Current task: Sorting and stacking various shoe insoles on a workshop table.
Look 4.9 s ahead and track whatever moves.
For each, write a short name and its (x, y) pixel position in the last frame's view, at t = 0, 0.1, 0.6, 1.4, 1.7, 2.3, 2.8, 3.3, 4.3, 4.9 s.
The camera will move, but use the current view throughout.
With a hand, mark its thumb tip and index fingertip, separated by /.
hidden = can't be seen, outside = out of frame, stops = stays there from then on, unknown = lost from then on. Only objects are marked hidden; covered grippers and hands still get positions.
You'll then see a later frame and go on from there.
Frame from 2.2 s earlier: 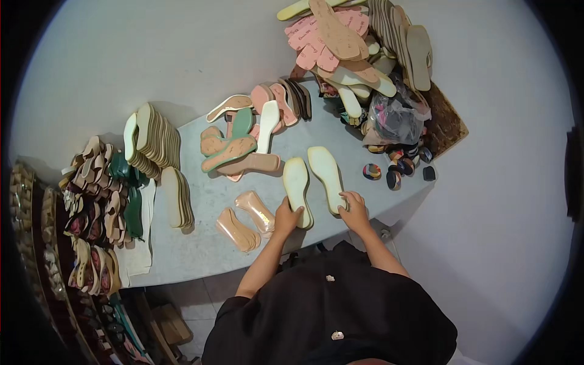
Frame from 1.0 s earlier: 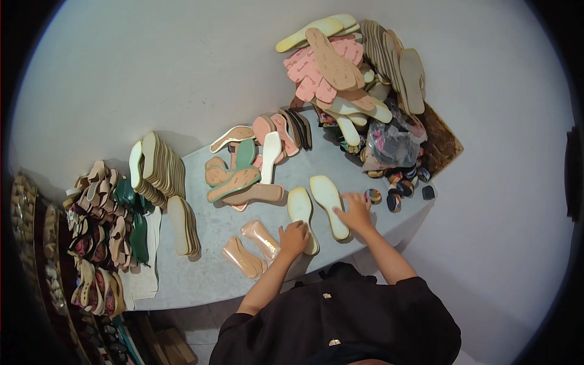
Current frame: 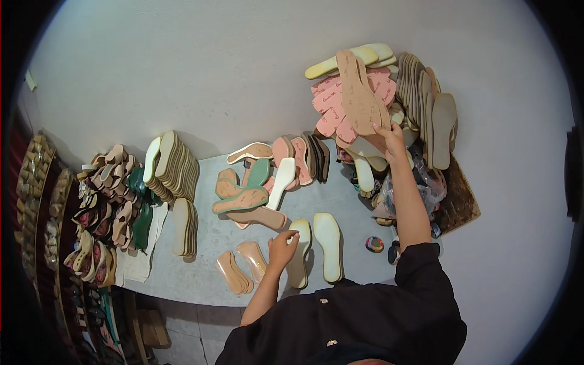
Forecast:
stack of cream insoles: (299, 253) (299, 253) (299, 253) (299, 253) (295, 251) (296, 250) (287, 259) (304, 262) (289, 266) (298, 260)
cream insoles with tan backing: (362, 95) (357, 99) (308, 252) (295, 247) (301, 246) (298, 245) (288, 253) (304, 267) (291, 270) (301, 257)
left hand: (297, 237)/(297, 235) (295, 233)/(296, 231) (285, 255)/(292, 229) (295, 252)/(290, 246) (296, 247)/(290, 245) (298, 245)/(299, 247) (296, 256)/(297, 253) (302, 274)/(286, 239) (304, 277)/(285, 247) (308, 239)/(294, 236)
right hand: (375, 126)/(381, 120) (374, 135)/(381, 127) (336, 226)/(334, 226) (322, 274)/(325, 261) (298, 278)/(307, 262) (292, 279)/(307, 256) (287, 290)/(307, 262) (291, 272)/(297, 255) (287, 274)/(298, 251) (339, 262)/(354, 250)

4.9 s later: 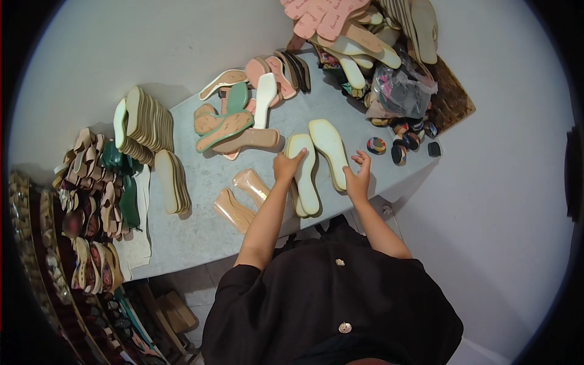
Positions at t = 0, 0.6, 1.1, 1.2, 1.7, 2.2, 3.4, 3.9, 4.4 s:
beige insole with pink printed backing: (338, 15) (338, 15) (338, 15) (338, 15) (338, 15) (345, 6) (339, 56) (338, 144) (334, 154)
left hand: (307, 152)/(290, 155) (278, 194)/(284, 186) (296, 191)/(292, 184) (297, 193)/(282, 179) (307, 175)/(296, 154) (338, 48)/(321, 27) (328, 94)/(338, 95) (326, 167)/(314, 156) (335, 179)/(324, 168)
right hand: (346, 168)/(358, 153) (312, 194)/(312, 182) (306, 194)/(311, 183) (308, 194)/(314, 181) (335, 165)/(341, 144) (343, 164)/(338, 146) (365, 111)/(356, 106) (342, 159)/(340, 161) (337, 165)/(338, 165)

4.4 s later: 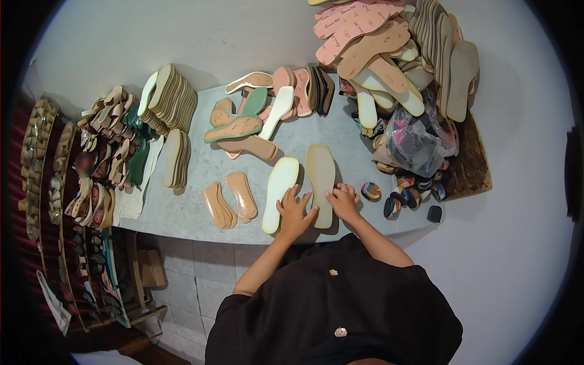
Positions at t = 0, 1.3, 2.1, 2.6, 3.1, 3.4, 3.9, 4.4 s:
beige insole with pink printed backing: (351, 34) (351, 34) (351, 30) (345, 22) (325, 112) (329, 163) (308, 184) (310, 191)
left hand: (316, 210)/(310, 195) (316, 197)/(307, 181) (317, 75)/(321, 50) (311, 56)/(315, 44) (304, 164)/(310, 165) (304, 217)/(309, 204) (290, 214)/(292, 193) (292, 212)/(292, 190)
right hand: (325, 196)/(329, 196) (323, 201)/(332, 184) (374, 164)/(383, 150) (365, 184)/(374, 174) (324, 192)/(338, 179) (307, 198)/(339, 186) (317, 212)/(332, 198) (317, 214)/(332, 199)

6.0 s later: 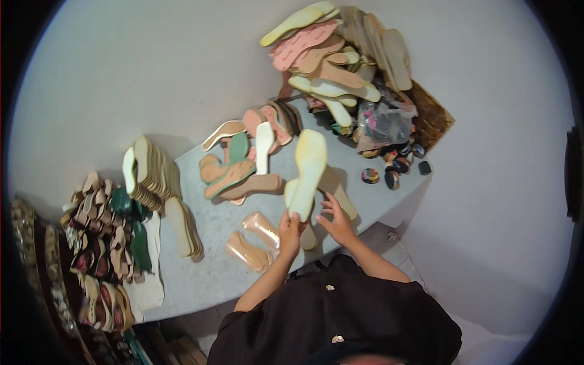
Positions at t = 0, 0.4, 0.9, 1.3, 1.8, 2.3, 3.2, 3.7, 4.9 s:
cream insole with tan backing: (308, 173) (325, 175) (333, 174) (326, 183) stops
bunch of yellowish cream insoles: (297, 22) (297, 22) (297, 22) (297, 22) (297, 22) (294, 22) (293, 20) (286, 68) (314, 198)
left hand: (293, 212)/(298, 208) (323, 236)/(317, 219) (322, 234)/(312, 214) unknown
right hand: (318, 216)/(328, 195) (317, 214)/(333, 189) (342, 202)/(346, 184) (336, 208)/(339, 192) (327, 205)/(330, 185) (328, 196)/(328, 182) (355, 122)/(355, 113) (354, 55)/(337, 51) (305, 217)/(319, 190)

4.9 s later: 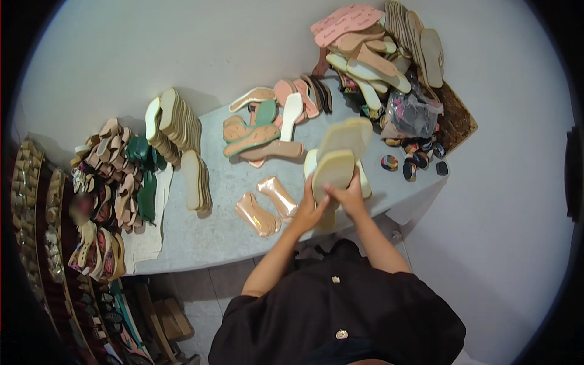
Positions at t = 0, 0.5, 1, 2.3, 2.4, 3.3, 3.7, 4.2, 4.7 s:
stack of cream insoles: (310, 169) hidden hidden (310, 168) (312, 170) (305, 159) (307, 162) (303, 160) (298, 161)
bunch of yellowish cream insoles: (337, 166) (315, 187) (314, 185) (309, 182) (311, 184) (305, 172) (308, 172) (303, 169) (298, 171)
left hand: (324, 196)/(313, 174) (299, 179)/(295, 175) (301, 172)/(314, 172) (310, 200)/(287, 157) unknown
right hand: (325, 184)/(342, 162) (310, 181)/(329, 167) (309, 187)/(327, 170) (322, 200)/(336, 160) (333, 193)/(337, 159) (337, 172)/(326, 162) (337, 165)/(320, 154) (330, 162)/(322, 147) (318, 171)/(315, 150)

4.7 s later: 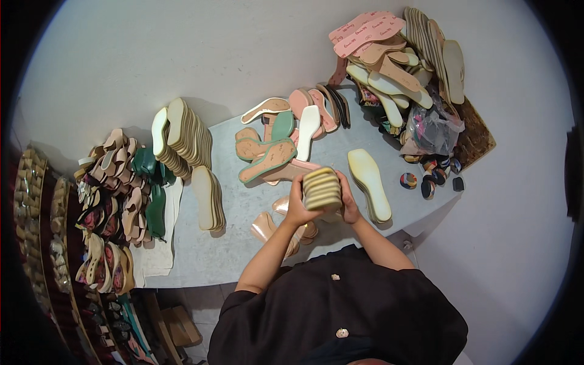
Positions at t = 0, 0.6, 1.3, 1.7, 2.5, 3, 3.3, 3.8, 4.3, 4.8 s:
stack of cream insoles: (321, 184) (335, 201) (336, 209) (332, 201) (337, 194) (319, 202) (304, 205) (221, 222) (185, 210) (196, 205)
stack of cream insoles: (370, 184) (370, 184) (370, 184) (370, 184) (368, 186) (358, 189) (360, 188) (348, 175) (228, 197) (220, 196)
cream insole with tan backing: (370, 182) (370, 182) (370, 182) (370, 182) (368, 184) (357, 187) (359, 187) (349, 172) (230, 195) (222, 194)
bunch of yellowish cream insoles: (322, 197) (325, 207) (330, 215) (335, 198) (337, 191) (316, 199) (300, 203) (220, 219) (183, 207) (195, 201)
left hand: (327, 208)/(307, 173) (308, 184)/(304, 182) (324, 201)/(320, 183) (322, 210)/(317, 204) (341, 197)/(344, 199) (324, 207)/(329, 206) (306, 211)/(309, 209) (230, 230)/(221, 220) (183, 209)/(192, 211) (196, 203)/(203, 205)
right hand: (342, 195)/(337, 170) (333, 234)/(351, 205) (339, 233)/(352, 209) (330, 223)/(332, 207) (373, 190)/(375, 193) (363, 196)/(374, 197) (361, 198)/(377, 194) (352, 184)/(352, 183) (238, 202)/(235, 206) (229, 201)/(230, 205)

